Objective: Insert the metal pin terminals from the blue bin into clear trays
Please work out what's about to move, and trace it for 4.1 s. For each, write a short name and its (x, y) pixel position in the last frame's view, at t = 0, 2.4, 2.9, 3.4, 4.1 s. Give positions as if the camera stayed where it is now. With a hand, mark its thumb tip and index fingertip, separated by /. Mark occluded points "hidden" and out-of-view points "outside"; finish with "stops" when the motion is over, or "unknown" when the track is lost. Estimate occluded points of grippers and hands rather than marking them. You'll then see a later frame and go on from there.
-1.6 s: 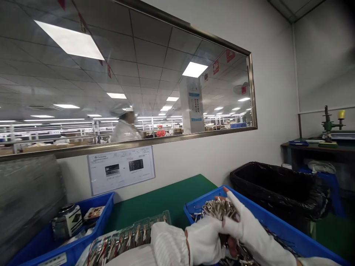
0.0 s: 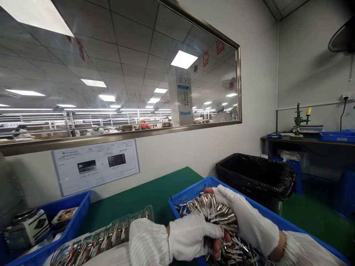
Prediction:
bunch of wired metal pin terminals: (209, 210) (216, 220) (223, 218) (212, 213) (194, 194)
left hand: (223, 235)/(230, 240) (222, 223)/(229, 219) (219, 215)/(224, 198) unknown
right hand: (223, 190)/(208, 189) (217, 196)/(204, 190) (227, 210)/(214, 210) (226, 189)/(213, 194) (207, 201)/(206, 192)

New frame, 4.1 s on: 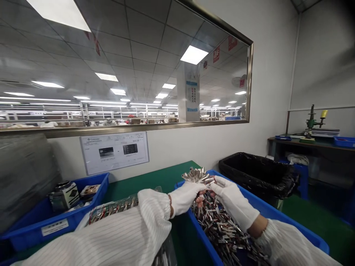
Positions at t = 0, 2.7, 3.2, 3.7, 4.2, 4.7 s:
bunch of wired metal pin terminals: (198, 179) (66, 205) (60, 206) (76, 204) (93, 204) (89, 205)
left hand: (207, 187)/(205, 191) (82, 203)/(92, 212) (79, 203)/(90, 212) (86, 201)/(103, 211) (105, 206)/(98, 221) (108, 203)/(110, 215)

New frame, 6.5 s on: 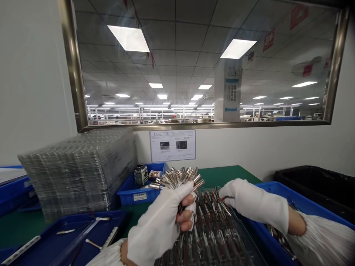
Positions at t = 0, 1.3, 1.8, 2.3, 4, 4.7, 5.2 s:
bunch of wired metal pin terminals: (178, 180) (185, 187) (150, 169) (155, 171) (164, 177) (183, 191) (175, 184)
left hand: (190, 181)/(187, 197) (195, 201)/(194, 199) (169, 170)/(168, 176) (172, 173)/(175, 177) (178, 179)/(183, 185) (181, 203)/(195, 192) unknown
right hand: (229, 202)/(228, 210) (205, 189)/(205, 188) (203, 179)/(200, 176) (182, 251)/(179, 257) (224, 167)/(218, 163) (209, 194)/(204, 196) (208, 198)/(206, 201)

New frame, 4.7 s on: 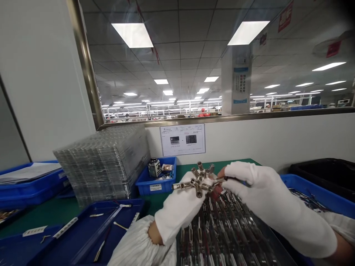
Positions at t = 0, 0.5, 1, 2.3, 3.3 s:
bunch of wired metal pin terminals: (199, 180) (191, 173) (182, 166) (202, 186) (184, 171)
right hand: (226, 182)/(221, 184) (224, 186)/(222, 190) (233, 227)/(221, 223) (219, 177)/(214, 168) (233, 166)/(226, 164)

